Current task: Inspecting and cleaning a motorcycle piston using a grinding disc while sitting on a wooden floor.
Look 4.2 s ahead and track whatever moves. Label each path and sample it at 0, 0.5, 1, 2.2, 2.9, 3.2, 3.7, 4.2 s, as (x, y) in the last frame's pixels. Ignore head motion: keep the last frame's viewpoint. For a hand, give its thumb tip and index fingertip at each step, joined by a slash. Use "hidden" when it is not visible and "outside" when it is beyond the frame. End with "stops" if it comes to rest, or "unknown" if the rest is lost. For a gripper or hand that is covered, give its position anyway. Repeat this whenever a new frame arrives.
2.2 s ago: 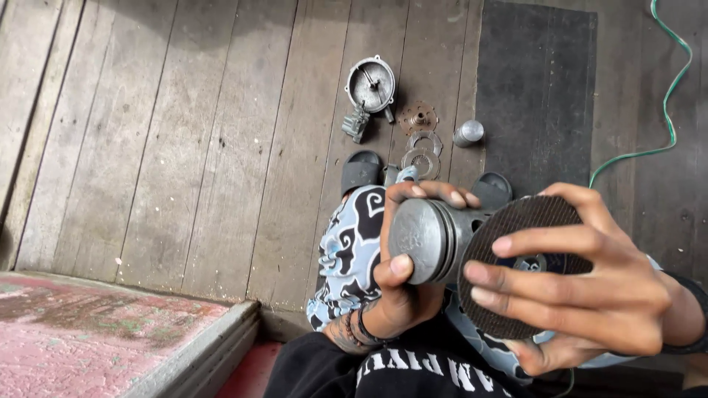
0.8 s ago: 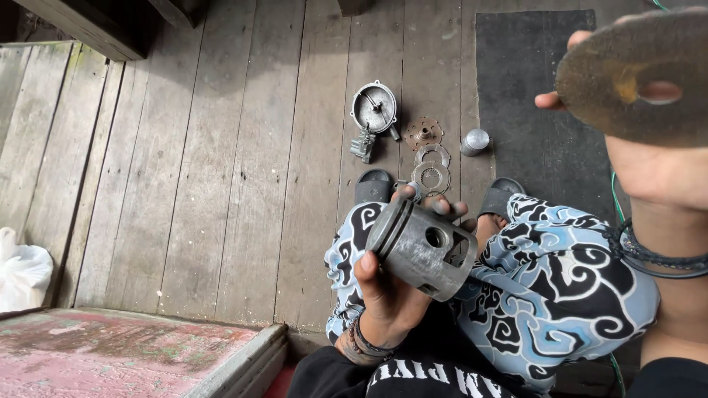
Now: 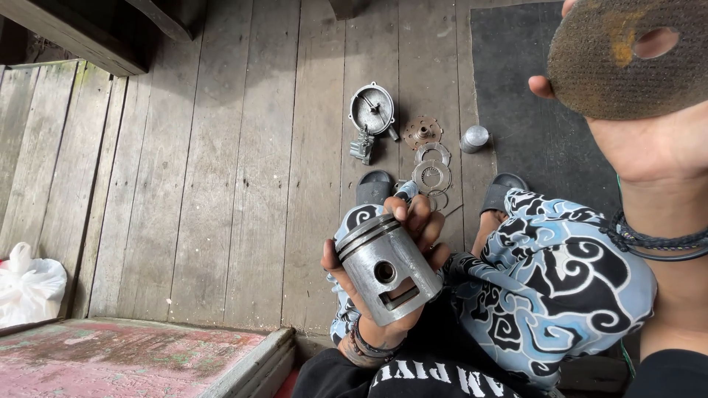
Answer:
grey metal piston with skirt ports: (388, 271) (410, 203) (425, 192) (443, 214) (424, 217) (434, 220) (419, 213) (412, 216)
dark round grinding disc: (644, 51) (643, 49) (515, 229) (515, 236) (512, 254) (533, 203) (494, 220) (480, 220)
left hand: (325, 243)/(396, 219) (369, 239)/(403, 189) (406, 224)/(413, 180) (410, 254)/(432, 194) (426, 286)/(409, 215) (439, 284)/(420, 207) (429, 270)/(421, 199) (428, 266)/(414, 211)
right hand: outside/(639, 4) outside/(644, 5) (487, 306)/(484, 251) (474, 283)/(457, 253) (476, 302)/(454, 279) (488, 277)/(484, 219) (473, 285)/(453, 241) (467, 306)/(446, 232)

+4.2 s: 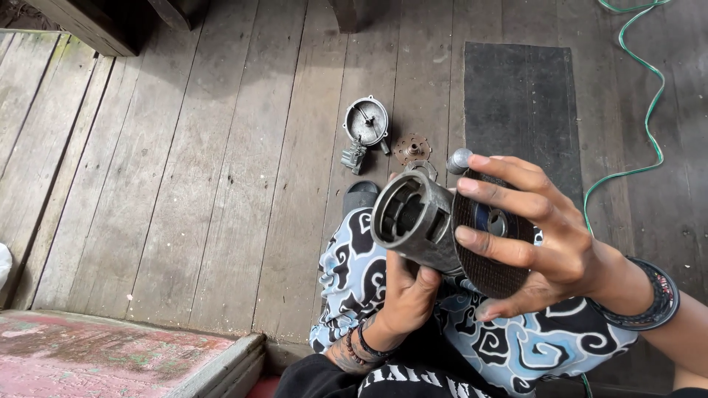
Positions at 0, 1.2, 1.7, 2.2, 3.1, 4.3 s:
grey metal piston with skirt ports: (418, 222) (435, 236) (433, 239) (436, 234) (434, 257) (440, 241)
dark round grinding disc: (494, 230) (509, 286) (513, 274) (522, 264) (529, 271) (511, 280)
left hand: (431, 272)/(419, 217) (450, 295)/(402, 218) (450, 294)/(390, 221) (449, 290)/(405, 227) (451, 300)/(426, 207) (451, 286)/(434, 226)
right hand: (473, 314)/(461, 238) (473, 332)/(461, 308) (475, 330)/(467, 295) (479, 318)/(470, 280) (481, 314)/(472, 290) (470, 324)/(460, 294)

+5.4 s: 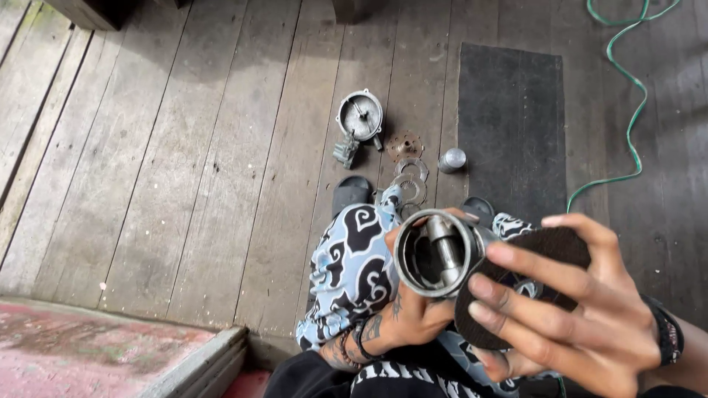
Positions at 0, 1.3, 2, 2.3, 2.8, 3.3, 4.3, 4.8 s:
grey metal piston with skirt ports: (440, 253) (444, 258) (439, 252) (442, 257) (433, 264) (436, 271) (431, 291) (431, 299)
dark round grinding disc: (523, 287) (548, 260) (528, 261) (577, 273) (539, 290) (535, 330) (541, 313) (549, 310)
left hand: (475, 292)/(433, 219) (403, 297)/(449, 232) (431, 288)/(391, 186) (444, 293)/(412, 218) (438, 284)/(421, 223) (437, 293)/(422, 227) (435, 325)/(409, 251) (436, 332)/(411, 259)
right hand: (475, 345)/(474, 308) (545, 342)/(529, 281) (513, 323)/(501, 267) (530, 334)/(540, 301) (501, 335)/(494, 308) (511, 380)/(499, 357) (513, 369)/(500, 335) (518, 370)/(500, 332)

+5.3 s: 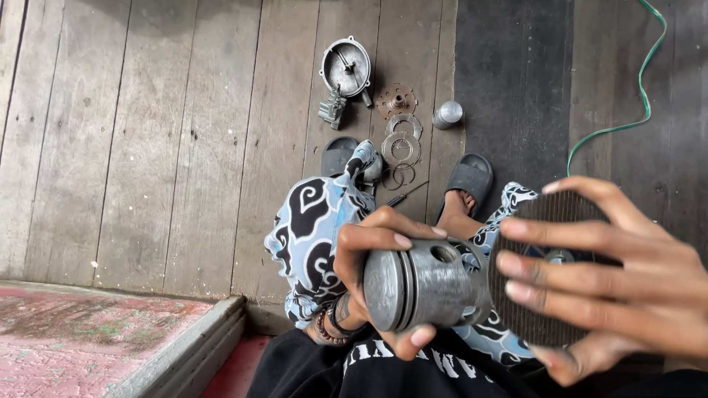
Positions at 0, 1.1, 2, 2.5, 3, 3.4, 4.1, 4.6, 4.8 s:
grey metal piston with skirt ports: (427, 285) (430, 291) (435, 299) (430, 291) (432, 284) (427, 285) (430, 295) (435, 294) (439, 302)
dark round grinding disc: (558, 265) (557, 254) (554, 270) (558, 270) (565, 276) (563, 278) (555, 293) (556, 278) (558, 307)
left hand: (431, 323)/(396, 242) (438, 337)/(405, 253) (449, 343)/(422, 260) (443, 328)/(408, 249) (451, 329)/(407, 248) (448, 326)/(398, 250) (469, 346)/(414, 281) (474, 347)/(420, 293) (473, 347)/(419, 297)
right hand: (527, 353)/(510, 306) (521, 355)/(507, 298) (524, 357)/(510, 313) (526, 358)/(508, 307) (533, 359)/(519, 306) (533, 364)/(513, 306) (533, 363)/(510, 330) (529, 367)/(513, 314) (522, 356)/(513, 333)

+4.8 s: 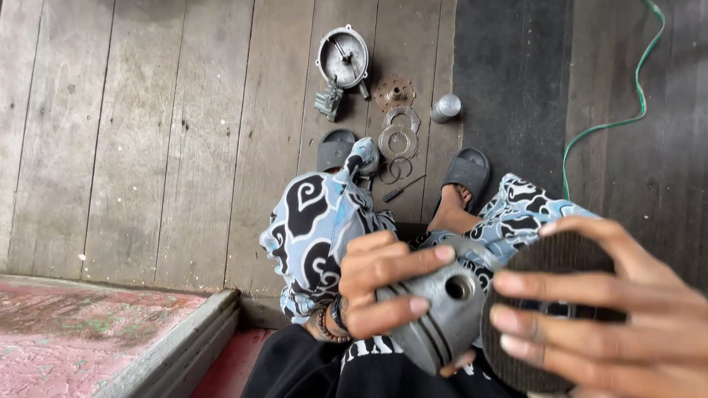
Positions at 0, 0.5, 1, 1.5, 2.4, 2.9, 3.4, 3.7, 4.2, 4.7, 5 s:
grey metal piston with skirt ports: (438, 305) (434, 298) (431, 293) (447, 291) (452, 267) (429, 237) (432, 215) (441, 232) (423, 254) (417, 265) (421, 269)
dark round grinding disc: (555, 311) (555, 300) (553, 297) (571, 201) (608, 224) (550, 255) (560, 228) (563, 217) (533, 250) (520, 295) (525, 318)
left hand: (471, 351)/(418, 300) (469, 341)/(411, 285) (460, 333)/(392, 268) (463, 330)/(410, 253) (437, 312)/(416, 193) (409, 269)/(395, 186) (427, 252)/(395, 157) (458, 268)/(425, 185) (427, 285)/(410, 203) (410, 296)/(400, 209) (412, 302)/(402, 214)
right hand: (519, 359)/(511, 336) (531, 366)/(514, 316) (520, 365)/(508, 315) (523, 258)/(529, 221) (605, 307)/(599, 232) (514, 325)/(518, 278) (525, 296)/(525, 241) (528, 282)/(532, 230) (513, 327)/(485, 278) (516, 388)/(474, 307) (501, 364)/(474, 330)

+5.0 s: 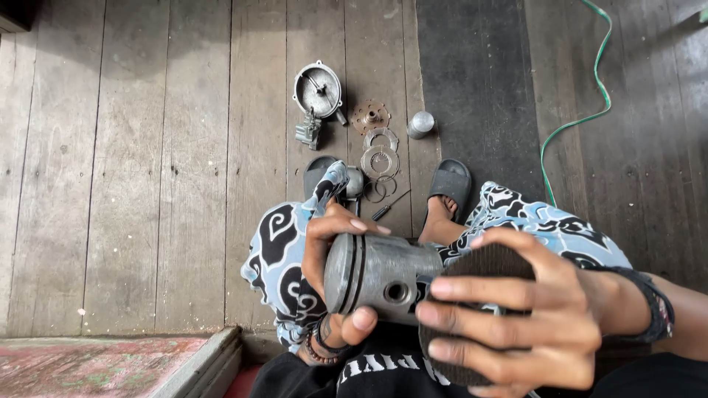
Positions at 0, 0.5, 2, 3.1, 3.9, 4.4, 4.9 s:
grey metal piston with skirt ports: (382, 279) (386, 274) (385, 291) (381, 288) (381, 290) (380, 295) (379, 300)
dark round grinding disc: (487, 313) (481, 317) (487, 328) (490, 309) (494, 302) (485, 326) (491, 315)
left hand: (373, 311)/(361, 227) (382, 311)/(364, 227) (379, 332)/(363, 247) (375, 330)/(359, 245) (372, 331)/(362, 246) stops
right hand: (469, 361)/(441, 330) (456, 347)/(436, 334) (455, 354)/(440, 345) (468, 355)/(442, 330) (466, 352)/(441, 332) (455, 349)/(436, 343) (457, 354)/(439, 334)

